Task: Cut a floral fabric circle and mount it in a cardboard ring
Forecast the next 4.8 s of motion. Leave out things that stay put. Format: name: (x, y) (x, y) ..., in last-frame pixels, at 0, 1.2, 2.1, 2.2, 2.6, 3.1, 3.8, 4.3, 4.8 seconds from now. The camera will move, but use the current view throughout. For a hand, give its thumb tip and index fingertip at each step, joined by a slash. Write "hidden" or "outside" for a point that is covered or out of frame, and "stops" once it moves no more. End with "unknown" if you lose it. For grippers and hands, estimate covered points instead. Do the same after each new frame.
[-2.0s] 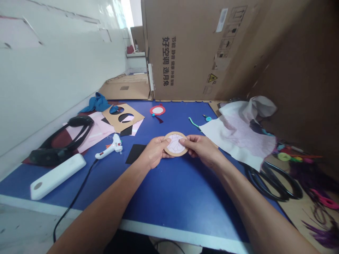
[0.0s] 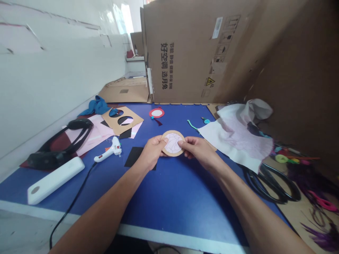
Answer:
left hand: (172, 138)/(174, 139) (175, 144)/(175, 142) (172, 139)/(174, 141) (172, 140)/(174, 141) (175, 143)/(174, 142) (173, 142)/(172, 141) (170, 140)/(169, 139) stops

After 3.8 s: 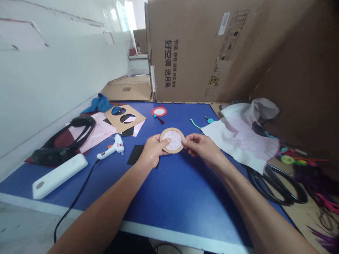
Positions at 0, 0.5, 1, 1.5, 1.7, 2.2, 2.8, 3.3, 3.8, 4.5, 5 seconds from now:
cardboard disc with floral fabric circle: (172, 140) (172, 140) (171, 140) (169, 139) (168, 138) (169, 136) (178, 143) (184, 141) (190, 136) (180, 141) (174, 138)
brown cardboard ring: (172, 140) (172, 140) (171, 140) (168, 141) (166, 142) (156, 148) (173, 153) (171, 159) (182, 166) stops
left hand: (173, 139)/(172, 138) (174, 138)/(172, 137) (173, 137)/(171, 136) (172, 137)/(169, 136) (171, 135)/(167, 135) (172, 134)/(168, 135) (182, 141)/(178, 141) (185, 147)/(180, 141) (177, 141)/(172, 127) (182, 142)/(179, 141) (177, 139)/(175, 137)
right hand: (180, 140)/(186, 144) (179, 141)/(186, 144) (178, 142)/(185, 148) (177, 143)/(183, 149) (176, 149)/(179, 155) (185, 137)/(183, 131) (178, 143)/(181, 127) (184, 140)/(187, 125) (189, 134)/(195, 119) (180, 140)/(185, 123) (181, 138)/(183, 132)

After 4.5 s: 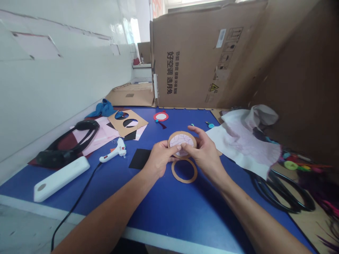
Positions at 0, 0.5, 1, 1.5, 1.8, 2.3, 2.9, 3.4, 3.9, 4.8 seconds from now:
cardboard disc with floral fabric circle: (182, 144) (177, 141) (176, 140) (174, 138) (173, 135) (166, 128) (55, 165) (51, 173) (64, 164) (143, 119)
white hot glue gun: (117, 150) (117, 150) (117, 150) (117, 150) (117, 150) (117, 150) (117, 152) (120, 161) (128, 167) (186, 132)
left hand: (184, 145)/(182, 145) (180, 142)/(177, 141) (179, 141)/(176, 142) (177, 142)/(174, 139) (176, 141)/(173, 136) (166, 133)/(162, 129) (58, 173)/(55, 160) (54, 182)/(52, 169) (67, 172)/(63, 162) (144, 123)/(142, 120)
right hand: (182, 143)/(187, 127) (184, 141)/(185, 136) (180, 146)/(177, 146) (177, 149)/(172, 149) (183, 155)/(174, 153) (198, 137)/(200, 127) (113, 170)/(102, 166) (108, 184)/(105, 185) (108, 191)/(114, 189) (178, 141)/(182, 141)

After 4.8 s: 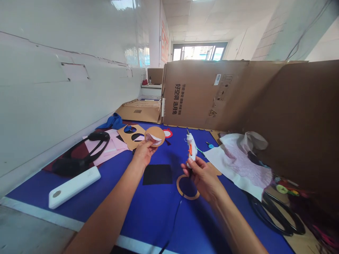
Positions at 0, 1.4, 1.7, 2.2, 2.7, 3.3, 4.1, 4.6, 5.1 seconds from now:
cardboard disc with floral fabric circle: (155, 136) (170, 148) (170, 149) (171, 149) (171, 148) (171, 148) (169, 147) stops
left hand: (155, 139)/(153, 137) (171, 148)/(170, 150) (172, 149)/(171, 150) (173, 149)/(172, 150) (172, 150)/(171, 150) (172, 149)/(171, 150) (169, 148)/(170, 148) (168, 147)/(168, 148) (168, 147)/(167, 147)
right hand: (187, 158)/(188, 158) (185, 159)/(182, 161) (184, 160)/(181, 162) (183, 161)/(181, 164) (183, 161)/(182, 166) (183, 160)/(183, 169) stops

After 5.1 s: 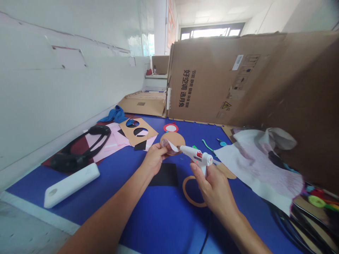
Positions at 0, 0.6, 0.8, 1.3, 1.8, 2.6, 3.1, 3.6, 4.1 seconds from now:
right hand: (192, 163)/(193, 172) (193, 163)/(194, 174) (193, 163)/(197, 177) (193, 163)/(199, 178) (193, 163)/(195, 175) (194, 163)/(197, 176) (193, 164)/(198, 178) (193, 164)/(201, 180) (194, 164)/(199, 178)

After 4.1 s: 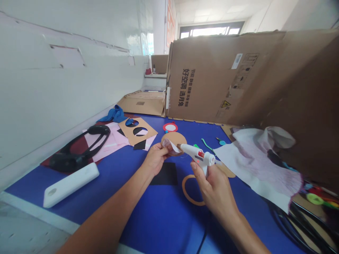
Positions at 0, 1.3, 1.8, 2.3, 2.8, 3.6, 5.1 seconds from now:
cardboard disc with floral fabric circle: (174, 144) (156, 134) (124, 129) (149, 144) (190, 155) (199, 156) (197, 157)
white hot glue gun: (200, 155) (204, 156) (135, 162) (127, 161) stops
left hand: (175, 145)/(174, 145) (157, 136)/(155, 134) (124, 130)/(122, 130) (150, 146)/(148, 146) (194, 157)/(189, 157) (203, 156)/(197, 156) (201, 159)/(197, 158)
right hand: (193, 163)/(198, 177) (195, 158)/(195, 169) (128, 168)/(126, 172) (157, 154)/(166, 140) (192, 153)/(198, 140) (203, 153)/(206, 143) (200, 153)/(202, 145)

